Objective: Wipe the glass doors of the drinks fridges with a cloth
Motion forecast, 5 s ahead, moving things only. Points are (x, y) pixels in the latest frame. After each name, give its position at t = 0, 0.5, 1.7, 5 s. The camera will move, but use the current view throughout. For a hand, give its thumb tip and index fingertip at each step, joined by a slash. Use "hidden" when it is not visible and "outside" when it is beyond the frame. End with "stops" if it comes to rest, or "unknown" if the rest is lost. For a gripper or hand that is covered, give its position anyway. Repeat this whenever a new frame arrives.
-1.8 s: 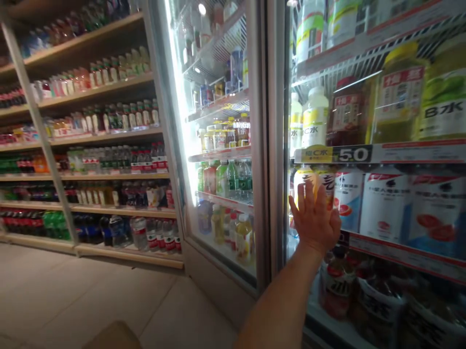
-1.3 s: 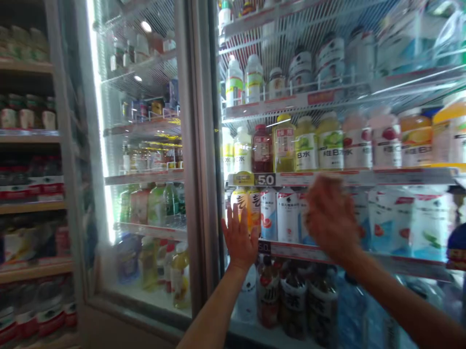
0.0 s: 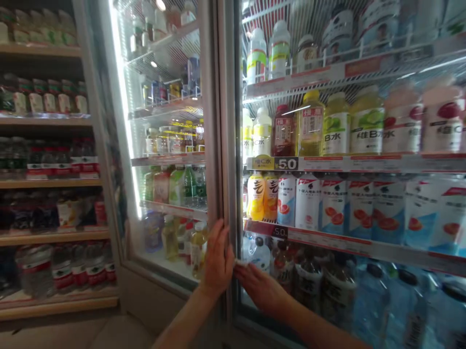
light grey cleaning cloth: (241, 266) (277, 204) outside outside
framed glass fridge door: (349, 163) (349, 163) (349, 163) outside
left hand: (229, 246)/(231, 227) (258, 218)/(252, 200) (276, 178)/(265, 157) outside
right hand: (242, 276)/(234, 263) (282, 217)/(271, 205) (462, 170)/outside outside

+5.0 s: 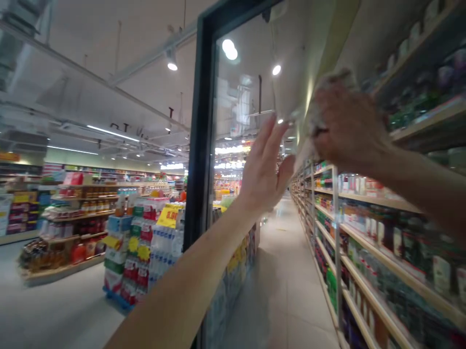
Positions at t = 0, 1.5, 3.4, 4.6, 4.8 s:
light grey cleaning cloth: (329, 101) (271, 83) hidden outside (304, 250)
framed glass fridge door: (320, 276) (371, 340) outside (365, 346) (369, 348)
left hand: (289, 159)/(286, 128) (292, 115)/(284, 88) (264, 218)/(253, 198) (267, 240)/(255, 218) (267, 240)/(254, 218)
right hand: (307, 126)/(310, 92) (421, 153)/(434, 118) unknown

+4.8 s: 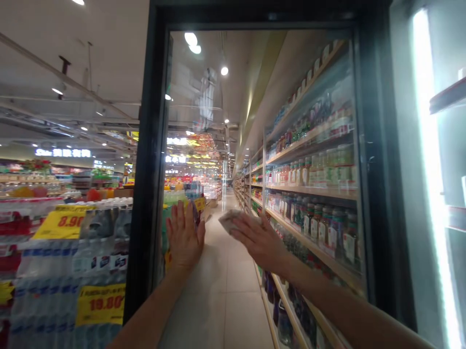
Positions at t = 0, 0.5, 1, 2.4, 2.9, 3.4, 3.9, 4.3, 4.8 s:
light grey cleaning cloth: (232, 222) (343, 196) (284, 204) (273, 202) (259, 194) (250, 214) (191, 202) (172, 200) (195, 210)
left hand: (202, 221)/(190, 203) (203, 222)/(190, 203) (202, 223)/(190, 204) (225, 228)/(220, 207) (257, 214)/(255, 194) (248, 229)/(248, 216) (214, 218)/(203, 198) (207, 212)/(194, 193) (202, 231)/(191, 212)
right hand: (259, 222)/(245, 210) (316, 216)/(322, 196) (281, 231)/(280, 211) (265, 227)/(267, 205) (295, 231)/(300, 211) (292, 232)/(294, 213) (290, 232)/(291, 213) stops

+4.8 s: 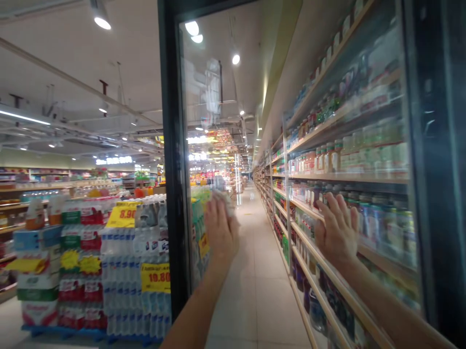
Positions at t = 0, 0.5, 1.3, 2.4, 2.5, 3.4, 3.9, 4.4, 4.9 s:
light grey cleaning cloth: (222, 202) (243, 205) (223, 196) (266, 186) (219, 177) (251, 197) (234, 209) (216, 205) (259, 211)
left hand: (230, 220)/(219, 203) (246, 218)/(239, 199) (246, 212)/(233, 192) (266, 200)/(260, 179) (246, 191)/(232, 173) (250, 208)/(243, 187) (243, 226)/(237, 207) (237, 224)/(225, 207) (257, 223)/(253, 201)

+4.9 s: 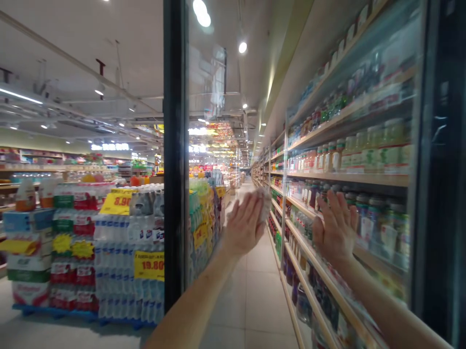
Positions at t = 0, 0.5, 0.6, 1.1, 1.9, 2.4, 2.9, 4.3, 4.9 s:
light grey cleaning cloth: (258, 204) (224, 175) (255, 181) (280, 197) (210, 178) (260, 183) (249, 176) (302, 193) (371, 216)
framed glass fridge door: (284, 250) (284, 249) (285, 247) (287, 247) (284, 248) (283, 244) (271, 240) (269, 242) (270, 245)
left hand: (255, 216)/(252, 194) (253, 197)/(247, 175) (263, 202)/(260, 181) (271, 210)/(275, 189) (234, 198)/(225, 176) (263, 199)/(253, 176) (230, 206)/(225, 184) (235, 213)/(229, 194) (241, 228)/(236, 210)
right hand: (314, 217)/(317, 198) (316, 217)/(317, 197) (316, 217)/(318, 196) (316, 217)/(318, 196) (316, 217)/(318, 198) (317, 217)/(318, 198) (238, 195)/(238, 176) (311, 217)/(306, 199) (324, 233)/(328, 212)

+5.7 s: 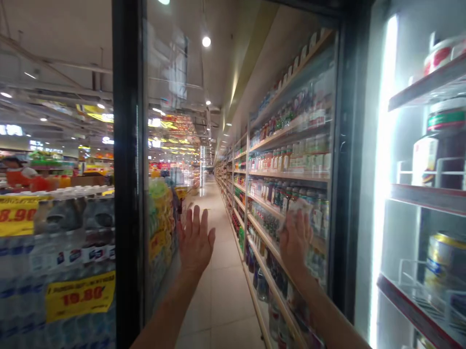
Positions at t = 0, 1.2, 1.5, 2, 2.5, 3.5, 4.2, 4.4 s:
light grey cleaning cloth: (298, 213) (267, 231) (288, 221) (276, 232) (280, 236) (230, 249) (252, 221) (313, 215)
left hand: (210, 228)/(205, 210) (218, 235)/(206, 215) (216, 231)/(206, 213) (214, 231)/(206, 213) (203, 250)/(196, 230) (199, 262)/(192, 243) stops
right hand: (283, 232)/(285, 214) (259, 248)/(256, 234) (271, 243)/(271, 228) (284, 248)/(280, 231) (264, 254)/(260, 238) (232, 262)/(223, 251) (251, 240)/(246, 226) (285, 225)/(291, 209)

